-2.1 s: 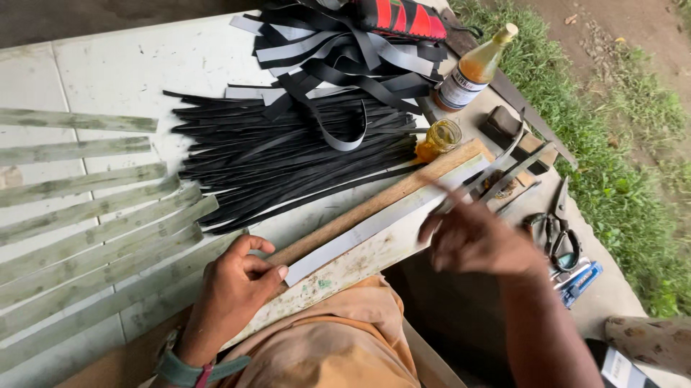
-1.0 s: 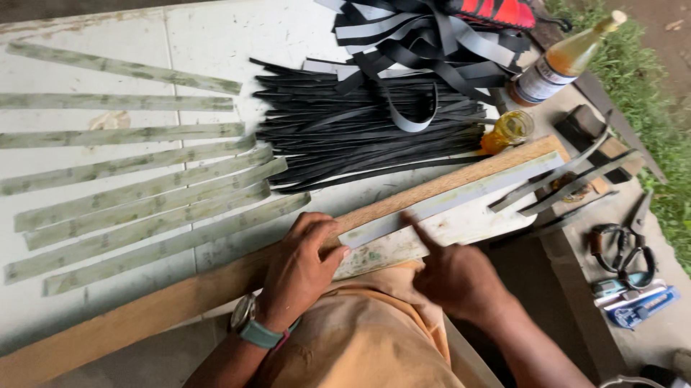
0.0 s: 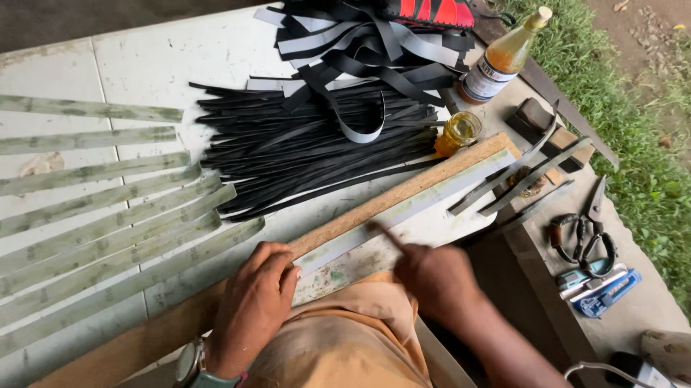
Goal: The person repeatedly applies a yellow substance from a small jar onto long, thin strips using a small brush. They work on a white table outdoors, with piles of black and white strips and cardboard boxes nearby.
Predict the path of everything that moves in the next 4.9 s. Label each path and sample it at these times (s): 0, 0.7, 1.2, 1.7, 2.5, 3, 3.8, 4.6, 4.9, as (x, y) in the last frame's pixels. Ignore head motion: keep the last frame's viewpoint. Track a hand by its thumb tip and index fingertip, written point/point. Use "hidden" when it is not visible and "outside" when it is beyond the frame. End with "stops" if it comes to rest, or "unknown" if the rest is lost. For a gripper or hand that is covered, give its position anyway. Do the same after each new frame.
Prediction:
grey strip with greenish glue coating: (404, 210) (402, 203) (384, 223) (396, 219) (395, 211) (386, 215) (392, 212) (395, 208) (397, 206)
left hand: (299, 265)/(292, 255) (299, 269)/(298, 261) (293, 266)/(276, 246) (294, 266)/(284, 250) (289, 263)/(278, 247) (275, 266)/(266, 246) (282, 259)/(270, 242) stops
right hand: (392, 264)/(395, 259) (467, 179)/(490, 138) (457, 166)/(458, 126) (436, 153)/(444, 145) (516, 182)/(505, 130) (502, 226)/(493, 171) (505, 196)/(512, 147) (453, 230)/(448, 179) (461, 223)/(453, 182)

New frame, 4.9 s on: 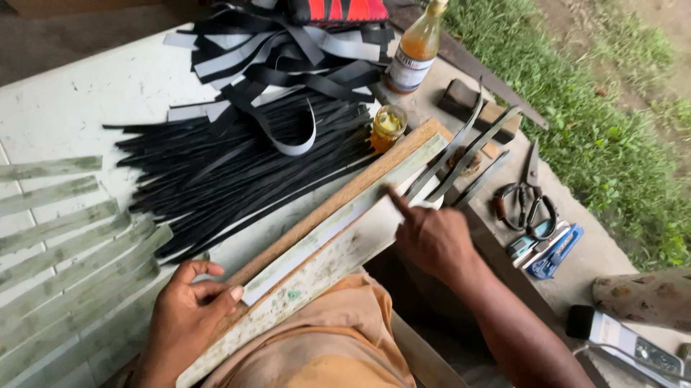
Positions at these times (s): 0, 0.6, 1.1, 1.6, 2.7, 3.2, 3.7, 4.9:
grey strip with greenish glue coating: (347, 214) (344, 214) (338, 223) (331, 228) (337, 226) (330, 229) (332, 230) (324, 237)
left hand: (236, 296)/(221, 279) (234, 294)/(222, 277) (246, 285)/(232, 270) (240, 287)/(225, 272) (232, 294)/(210, 271) (227, 298)/(206, 276) (229, 296)/(209, 274) (227, 327)/(221, 310)
right hand: (410, 220)/(395, 181) (409, 221)/(412, 201) (380, 160)/(385, 131) (421, 199)/(400, 147) (303, 356)/(263, 290) (372, 265)/(357, 209) (342, 297)/(335, 221) (314, 300)/(271, 272)

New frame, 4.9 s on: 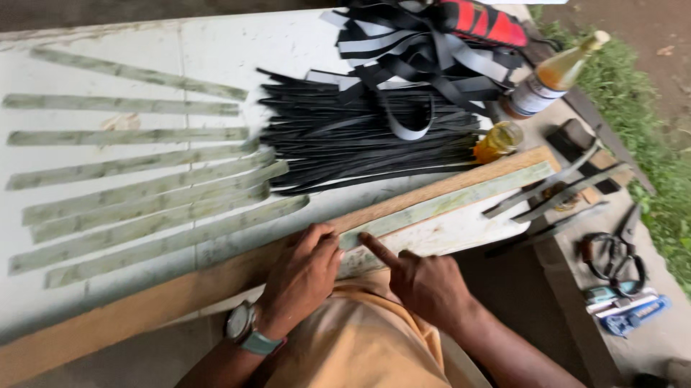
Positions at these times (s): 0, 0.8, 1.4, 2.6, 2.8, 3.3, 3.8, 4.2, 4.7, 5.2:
grey strip with greenish glue coating: (446, 203) (443, 198) (405, 218) (421, 213) (419, 212) (417, 211) (423, 202) (428, 207) (434, 204) (442, 205)
left hand: (342, 252)/(339, 238) (343, 250)/(339, 241) (322, 246)/(305, 232) (319, 250)/(308, 234) (318, 251)/(306, 235) (315, 248)/(305, 234) (318, 242)/(310, 226) (328, 240)/(319, 225) (331, 241)/(321, 227) (337, 240)/(326, 225)
right hand: (403, 263)/(377, 226) (485, 217)/(489, 173) (499, 148)/(506, 144) (498, 242)/(492, 202) (548, 210)/(549, 165) (565, 185)/(560, 172) (503, 227)/(510, 165) (479, 238)/(476, 187) (489, 214)/(478, 189) (477, 249)/(457, 201)

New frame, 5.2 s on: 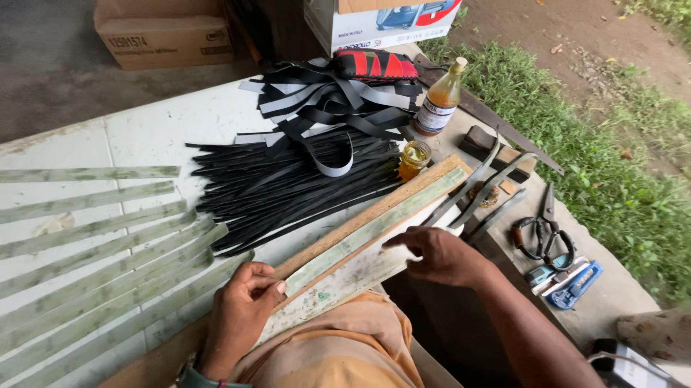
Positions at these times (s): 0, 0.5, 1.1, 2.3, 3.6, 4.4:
grey strip with greenish glue coating: (375, 230) (397, 237) (317, 214) (130, 160) (151, 162) (228, 128)
grey strip with black backing: (334, 171) (334, 171) (334, 171) (334, 171) (333, 183) (371, 182)
left hand: (282, 286)/(270, 274) (310, 285)/(290, 262) (141, 189)/(145, 176) outside (163, 144)/(150, 121) (229, 81)/(231, 44)
right hand: (414, 263)/(386, 223) (370, 268)/(335, 205) (349, 224)/(324, 168) (298, 202)/(285, 162) (326, 184)/(306, 133) (384, 190)/(383, 123)

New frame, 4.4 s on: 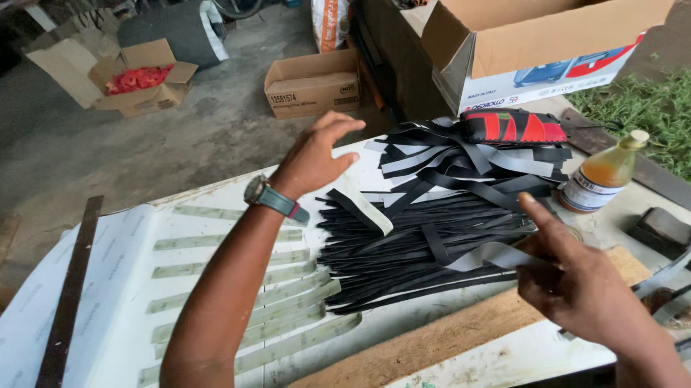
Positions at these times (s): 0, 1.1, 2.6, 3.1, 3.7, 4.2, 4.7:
grey strip with greenish glue coating: (354, 198) (351, 202) (359, 171) (323, 194) (294, 193) (284, 192) (284, 190)
grey strip with black backing: (507, 255) (464, 260) (464, 260) (464, 260) (464, 260) (463, 240) (472, 253)
left hand: (359, 156)/(365, 122) (341, 184)/(336, 181) (259, 158)/(258, 143) (246, 166)/(240, 160) (225, 174)/(220, 164) (223, 181)/(197, 156) (307, 163)/(305, 149)
right hand: (525, 281)/(530, 199) (438, 227)/(444, 172) (356, 194)/(335, 125) (384, 211)/(369, 163) (443, 238)/(440, 186) (470, 250)/(470, 196) (472, 232)/(469, 180)

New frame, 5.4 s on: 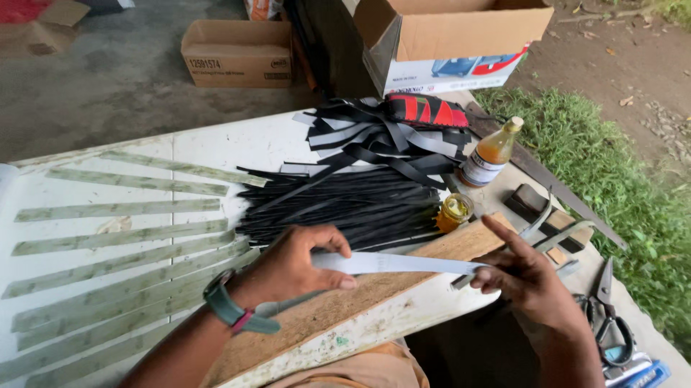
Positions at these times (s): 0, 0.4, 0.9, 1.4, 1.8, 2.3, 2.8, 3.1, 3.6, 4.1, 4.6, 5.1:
grey strip with black backing: (389, 263) (392, 264) (387, 275) (394, 279) (393, 288) (391, 276) (390, 273) (393, 272) (392, 274) (390, 277) (402, 268) (411, 266)
left hand: (353, 285)/(345, 261) (314, 302)/(313, 293) (304, 310)/(294, 303) (310, 315)/(302, 295) (308, 317)/(301, 297) (300, 311)/(291, 295) (296, 311)/(287, 292) (298, 311)/(288, 294) (302, 310)/(296, 288) (304, 310)/(296, 290) (296, 314)/(287, 287) (295, 314)/(284, 290)
right hand: (483, 273)/(486, 219) (508, 212)/(514, 186) (492, 221)/(514, 182) (448, 221)/(454, 194) (457, 224)/(457, 199) (519, 268)/(509, 214) (490, 280)/(483, 221) (439, 311)/(423, 252) (451, 219)/(454, 188) (452, 220)/(452, 193) (423, 348)/(403, 267) outside/(322, 328)

